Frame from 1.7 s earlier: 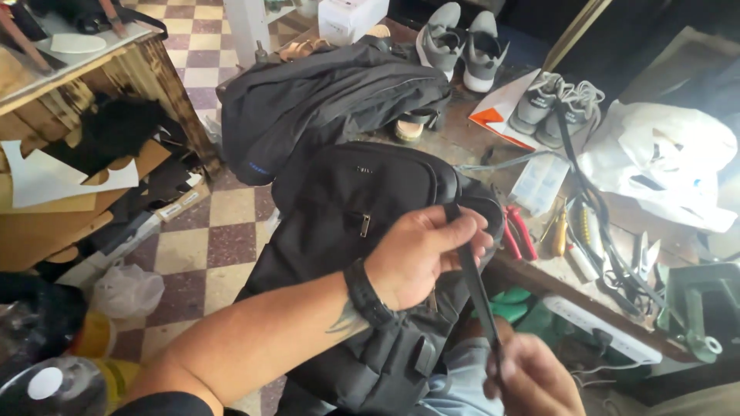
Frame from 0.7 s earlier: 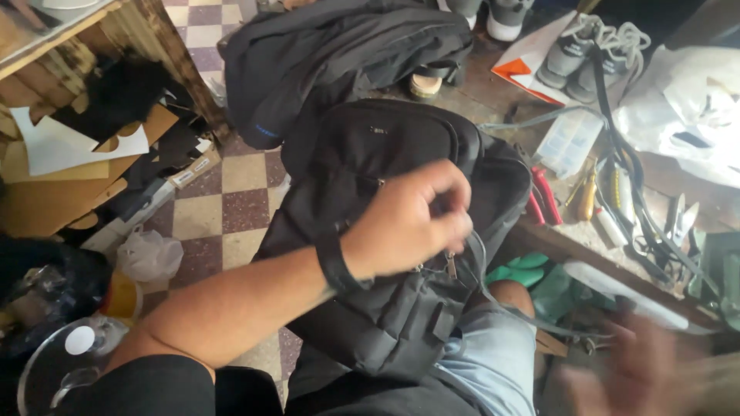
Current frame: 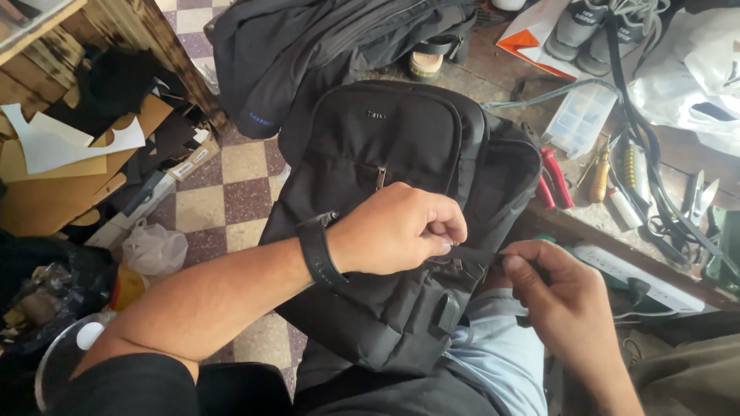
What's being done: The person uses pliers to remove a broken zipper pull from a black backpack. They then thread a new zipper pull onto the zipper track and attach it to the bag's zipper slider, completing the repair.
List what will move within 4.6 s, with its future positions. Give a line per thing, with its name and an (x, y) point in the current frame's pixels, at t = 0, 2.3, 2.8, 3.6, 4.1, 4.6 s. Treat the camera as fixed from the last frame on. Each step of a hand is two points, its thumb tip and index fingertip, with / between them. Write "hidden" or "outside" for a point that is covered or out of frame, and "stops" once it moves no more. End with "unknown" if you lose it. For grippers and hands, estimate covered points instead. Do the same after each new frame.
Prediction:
long black zipper tape: (476, 255) hidden hidden (544, 200) (470, 226) (459, 202)
right hand: (510, 262)/(500, 265) (505, 317)/(524, 272) (473, 276)/(466, 274) (534, 297)/(515, 288) (467, 300)/(460, 294) (452, 278)/(454, 272)

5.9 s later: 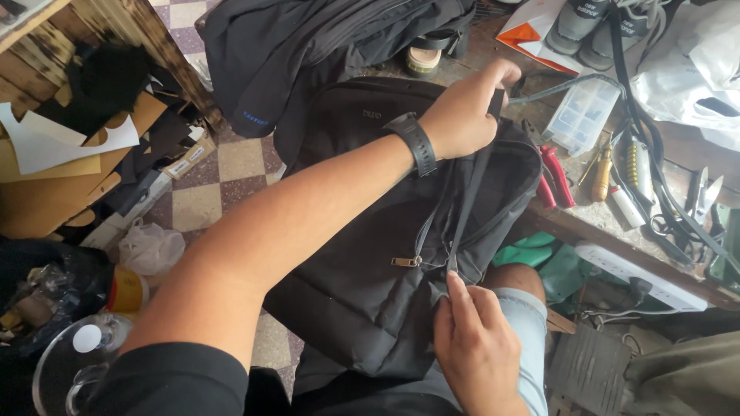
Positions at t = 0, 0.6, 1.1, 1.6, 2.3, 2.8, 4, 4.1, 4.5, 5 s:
black backpack with metal zipper pulls: (387, 225) (387, 225) (387, 225) (387, 225) (384, 207) (385, 212) stops
long black zipper tape: (471, 196) (467, 212) (472, 187) (472, 173) (562, 308) hidden hidden hidden hidden (455, 265)
left hand: (482, 115)/(517, 80) (482, 141)/(489, 127) (439, 231)/(458, 212) (459, 220)/(464, 184) (429, 277)/(426, 277) (445, 263)/(441, 264) (428, 270)/(431, 265) (429, 272)/(429, 269) (424, 270)/(427, 266) (412, 254)/(434, 259)
right hand: (449, 298)/(452, 273) (446, 285)/(455, 262) (444, 285)/(443, 252) (453, 284)/(461, 258) (692, 211)/(682, 214) (533, 204)/(519, 177) (462, 238)/(453, 239) (464, 232)/(453, 236) (469, 233)/(471, 233) (484, 262)/(479, 265)

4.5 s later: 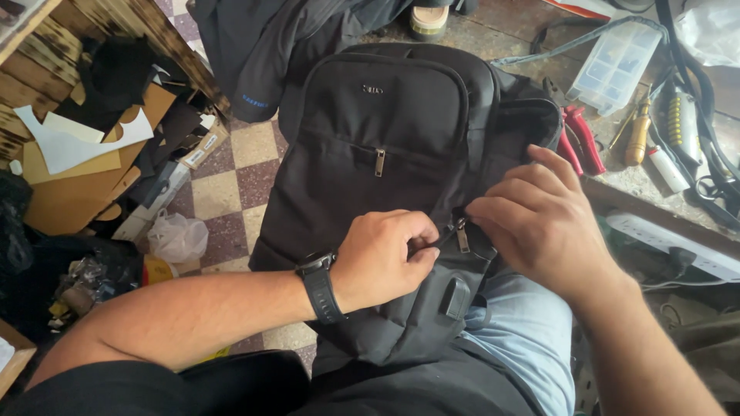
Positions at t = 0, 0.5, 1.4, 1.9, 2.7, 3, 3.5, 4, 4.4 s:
left hand: (427, 252)/(429, 247) (414, 236)/(438, 239) (431, 249)/(439, 241) (432, 252)/(435, 250) (400, 253)/(432, 242) (414, 266)/(431, 246) (420, 243)/(433, 247) (429, 243)/(433, 248) (420, 244)/(426, 237)
right hand: (473, 211)/(475, 210) (491, 241)/(485, 244) (477, 244)/(467, 237) (459, 228)/(445, 203) (458, 236)/(442, 225) (448, 240)/(447, 238) (448, 231)/(451, 240) (451, 229)/(451, 238) (457, 236)/(454, 232)

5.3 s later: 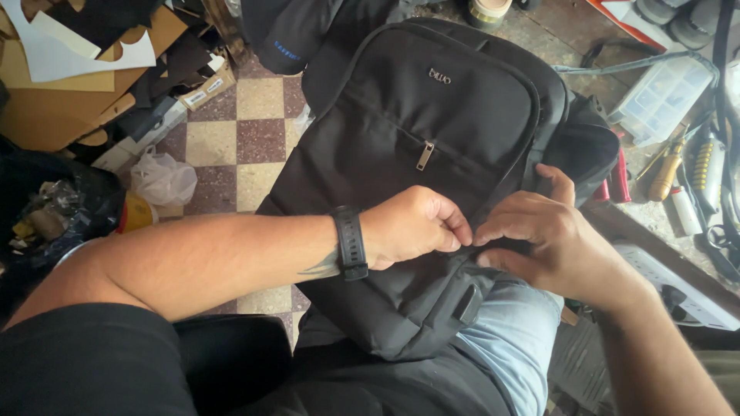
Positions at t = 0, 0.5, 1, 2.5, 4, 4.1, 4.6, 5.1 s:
black backpack with metal zipper pulls: (428, 183) (427, 186) (428, 184) (413, 174) outside outside outside outside
left hand: (457, 243)/(469, 243) (457, 246)/(464, 253) (460, 245)/(463, 247) (405, 228)/(432, 211) outside outside outside outside
right hand: (479, 264)/(477, 246) (489, 238)/(484, 244) (488, 230)/(484, 243) (455, 222)/(454, 218) outside outside outside outside

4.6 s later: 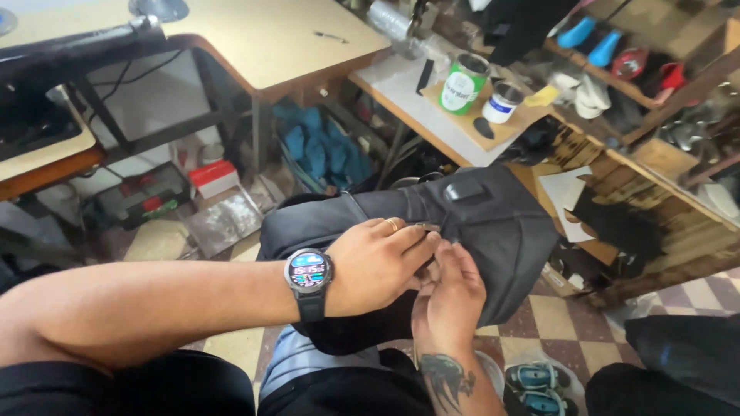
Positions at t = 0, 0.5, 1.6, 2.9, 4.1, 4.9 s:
black backpack with metal zipper pulls: (416, 237) (418, 232) (415, 244) (414, 282) (433, 269) (436, 271)
left hand: (424, 273)/(438, 238) (421, 260)/(444, 244) (396, 246)/(436, 249) (417, 229)/(440, 215) (438, 179)/(448, 169) (454, 216)/(450, 185)
right hand: (443, 245)/(444, 241) (441, 261)/(434, 245) (447, 247)/(458, 237) (473, 249)/(472, 247) (501, 203)/(503, 207) (413, 293)/(409, 297)

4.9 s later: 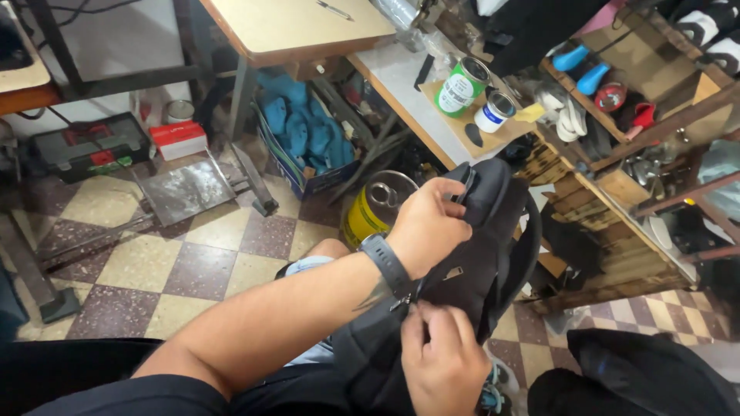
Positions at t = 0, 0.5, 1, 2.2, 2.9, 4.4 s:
black backpack with metal zipper pulls: (445, 283) (457, 300) (445, 293) (448, 308) (450, 327) (384, 289)
long black zipper tape: hidden hidden hidden hidden (491, 307) (438, 385)
left hand: (468, 230)/(464, 197) (480, 334)/(475, 276) (488, 185)/(508, 173) (470, 298)/(463, 293) (472, 291)/(479, 295) (356, 339)/(388, 358)
right hand: (423, 305)/(419, 309) (422, 325)/(415, 334) (418, 328)/(416, 329) (420, 326)/(422, 318) (500, 332)/(529, 313) (490, 384)/(483, 391)

